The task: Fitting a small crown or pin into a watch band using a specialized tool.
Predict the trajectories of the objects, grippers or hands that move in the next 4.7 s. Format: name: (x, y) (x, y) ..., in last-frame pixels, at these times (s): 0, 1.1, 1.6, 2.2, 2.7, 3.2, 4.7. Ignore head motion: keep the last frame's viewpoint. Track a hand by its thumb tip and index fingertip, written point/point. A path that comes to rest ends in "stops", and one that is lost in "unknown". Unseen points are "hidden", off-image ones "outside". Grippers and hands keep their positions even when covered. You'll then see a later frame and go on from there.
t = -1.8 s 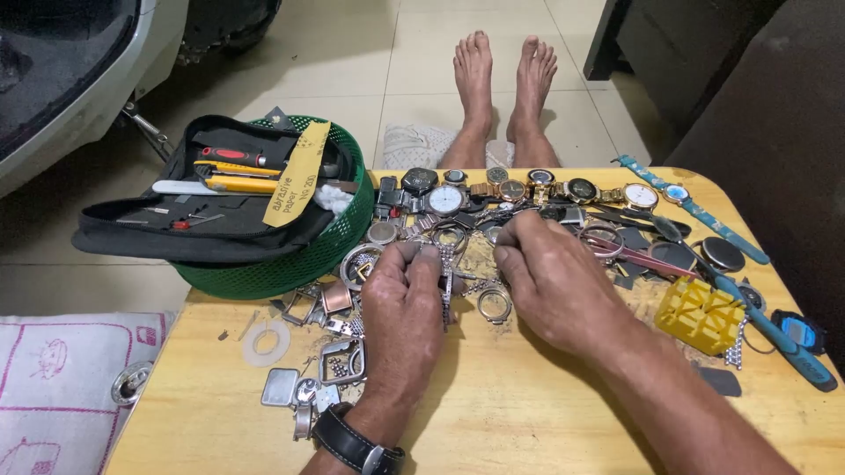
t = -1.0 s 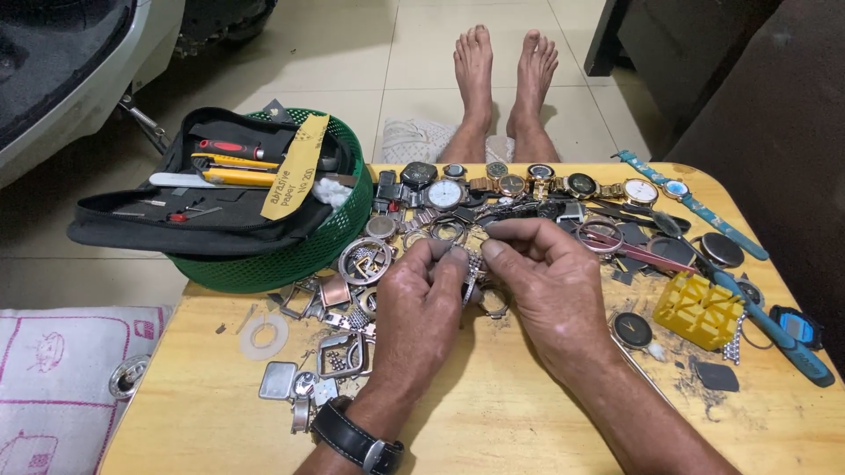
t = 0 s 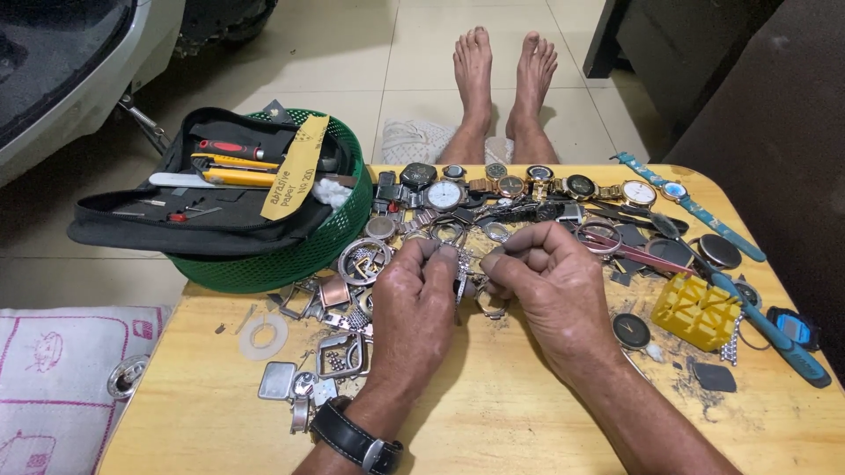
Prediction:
silver watch with metal link band: (463, 274) (466, 274) (463, 275) (468, 279) (473, 276) (472, 277) (492, 304)
small watchmaker's hammer: (634, 367) (634, 367) (634, 367) (634, 367) (634, 367) hidden (529, 279)
left hand: (450, 256)/(459, 267) (453, 258)/(458, 277) (450, 256)/(458, 273) (457, 255)/(466, 279) (465, 259)/(486, 278) (485, 282)/(492, 279) (501, 302)/(499, 307)
right hand: (493, 267)/(506, 249) (488, 273)/(505, 262) (501, 258)/(494, 239) (489, 267)/(483, 251) (482, 268)/(469, 251) (494, 263)/(484, 265) (555, 300)/(556, 293)

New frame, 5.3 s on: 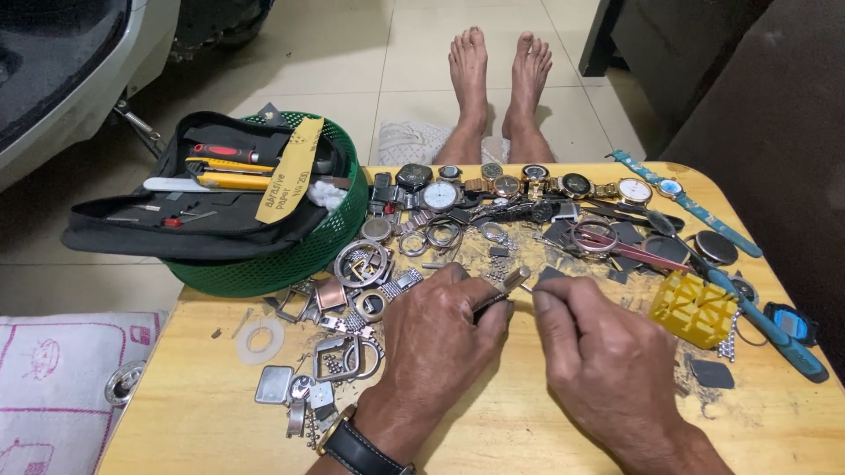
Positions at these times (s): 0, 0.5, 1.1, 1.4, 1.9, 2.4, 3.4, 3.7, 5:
silver watch with metal link band: (490, 303) (489, 305) (489, 305) (487, 305) (482, 293) (485, 305) (430, 281) (426, 280) (433, 271)
small watchmaker's hammer: (524, 285) (528, 279) (533, 279) (524, 285) (549, 265) (656, 374) stops
left hand: (496, 305)/(498, 306) (495, 305)/(494, 310) (496, 305)/(492, 312) (495, 307)/(496, 310) (495, 297)/(493, 291) (498, 300)/(504, 291) (414, 250)/(428, 256) (412, 250)/(422, 259) (419, 251)/(432, 260)
right hand: (549, 302)/(547, 299) (553, 299)/(551, 297) (559, 298)/(555, 295) (549, 301)/(545, 302) (570, 282)/(575, 278) (514, 300)/(507, 292) (473, 259)/(462, 253) (482, 260)/(469, 258) (464, 244)/(457, 249)

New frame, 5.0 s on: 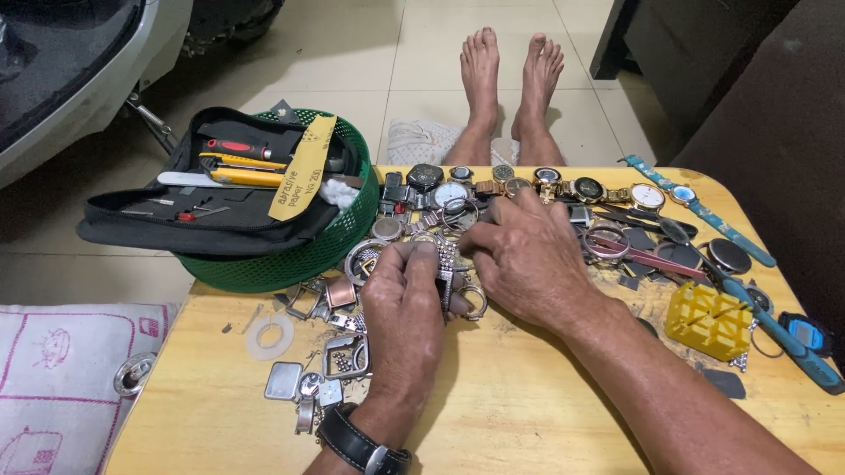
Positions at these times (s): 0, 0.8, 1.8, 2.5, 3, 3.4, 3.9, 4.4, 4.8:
silver watch with metal link band: (445, 270) (446, 277) (485, 282) (492, 278) (494, 282) (495, 283) (490, 286) (491, 295) (488, 304)
left hand: (431, 251)/(444, 260) (433, 249)/(446, 258) (476, 271)/(483, 275) (483, 272)/(490, 280) (487, 280)/(494, 288) (486, 274)/(492, 276) stops
right hand: (476, 244)/(468, 250) (531, 254)/(513, 241) (526, 265)/(525, 255) (507, 275)/(499, 257) (509, 275)/(479, 252) (511, 269)/(509, 257) (507, 274)/(507, 255) (506, 279)/(512, 245) (504, 285)/(507, 260)

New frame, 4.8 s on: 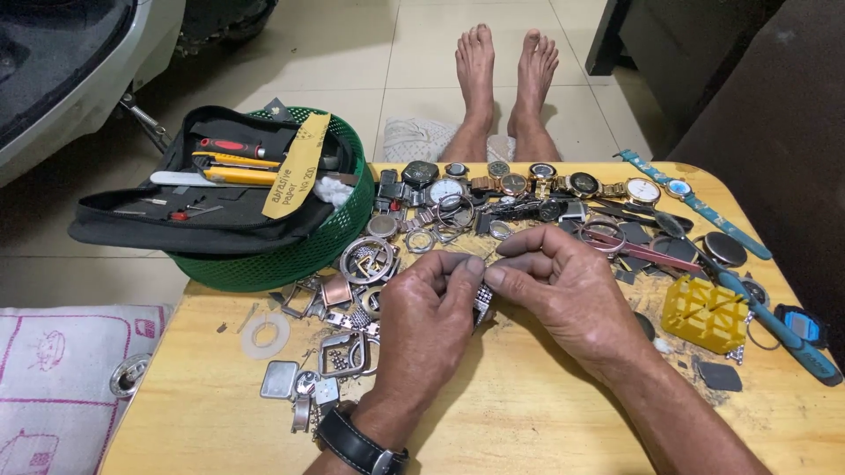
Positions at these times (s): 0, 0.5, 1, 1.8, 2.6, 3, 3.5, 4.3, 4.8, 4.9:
silver watch with metal link band: (482, 300) (485, 297) (485, 288) (466, 280) (474, 281) (477, 282) (475, 282) stops
left hand: (479, 272)/(481, 273) (480, 276)/(484, 277) (473, 279)/(479, 282) (454, 264)/(458, 264) (462, 266)/(468, 270) (465, 266)/(471, 270) (464, 267)/(470, 271) (456, 261)/(465, 272) stops
right hand: (497, 280)/(500, 256) (497, 284)/(493, 267) (507, 277)/(494, 261) (497, 275)/(501, 277) (497, 277)/(492, 246) (497, 272)/(496, 249) (494, 277)/(490, 246) (504, 281)/(512, 248) stops

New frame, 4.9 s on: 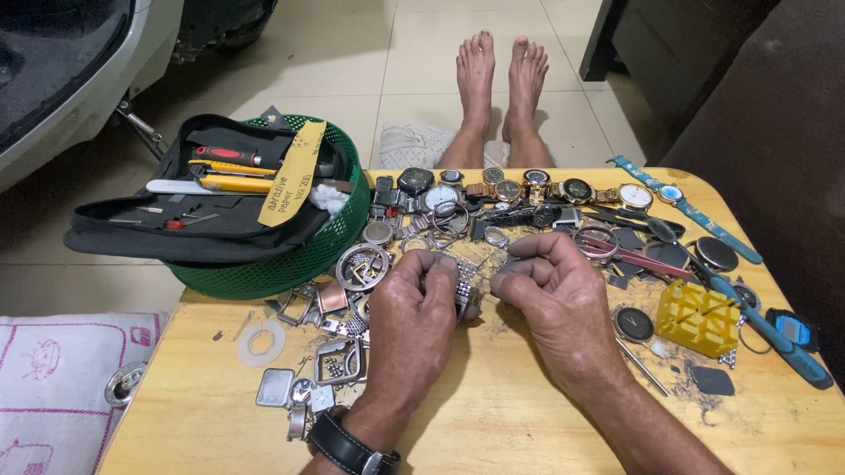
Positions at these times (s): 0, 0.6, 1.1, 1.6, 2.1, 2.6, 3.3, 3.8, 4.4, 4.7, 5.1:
silver watch with metal link band: (466, 285) (465, 284) (467, 285) (469, 284) (465, 282) (472, 279) (475, 302) (498, 306) stops
small watchmaker's hammer: (639, 364) (639, 364) (639, 364) (639, 364) (639, 364) (639, 364) (639, 364) (540, 268) (546, 279) (541, 280) (531, 287)
thin metal pin: (498, 270) (494, 272) (489, 277) (481, 281) hidden hidden hidden hidden hidden hidden hidden
left hand: (453, 266)/(462, 279) (453, 266)/(463, 275) (454, 267)/(464, 277) (455, 270)/(463, 276) (455, 264)/(466, 275) (465, 268)/(475, 271) (492, 295)/(496, 290) (500, 307)/(500, 312) stops
right hand: (502, 285)/(512, 254) (501, 282)/(515, 249) (500, 284)/(512, 253) (500, 284)/(501, 251) (495, 289)/(485, 267) (492, 284)/(482, 274) (500, 279)/(505, 283) (558, 284)/(570, 286) (569, 301)/(576, 300) (558, 304)/(563, 306) (553, 308)/(559, 308)

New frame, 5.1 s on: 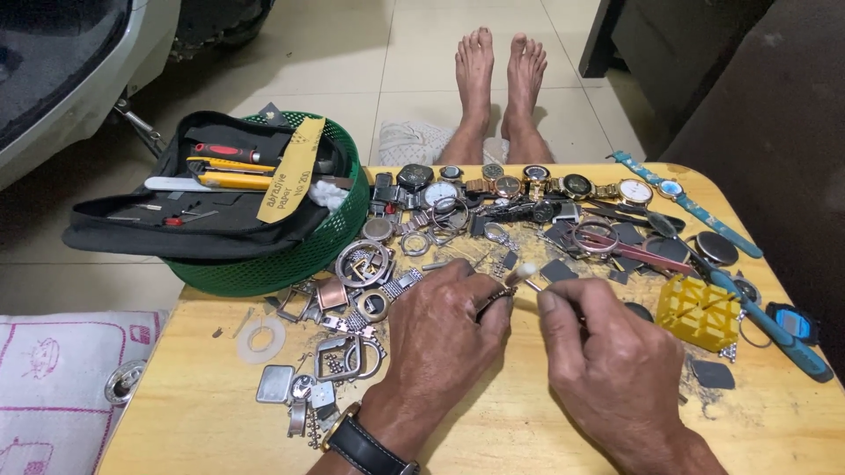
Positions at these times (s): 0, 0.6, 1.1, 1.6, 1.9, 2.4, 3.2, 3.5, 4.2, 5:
silver watch with metal link band: (494, 302) (493, 303) (491, 303) (491, 303) (492, 303) (478, 272) hidden hidden (504, 302) (500, 303)
small watchmaker's hammer: (529, 281) (533, 278) (531, 279) (531, 279) (533, 279) (551, 268) (551, 270) (550, 261) (545, 275) (531, 285)
left hand: (496, 302)/(497, 308) (495, 302)/(491, 315) (494, 303)/(494, 313) (495, 301)/(495, 309) (495, 303)/(493, 314) (497, 276)/(497, 276) (478, 265)/(491, 250) (504, 291)/(507, 296) (506, 305)/(504, 311) (502, 306)/(505, 309)
right hand: (552, 302)/(558, 302) (554, 301)/(563, 296) (555, 303)/(555, 294) (555, 302)/(555, 296) (556, 303)/(556, 295) (577, 292)/(573, 272) (561, 295)/(570, 282) (567, 283)/(566, 270) (561, 300)/(559, 284) (551, 304)/(547, 292)

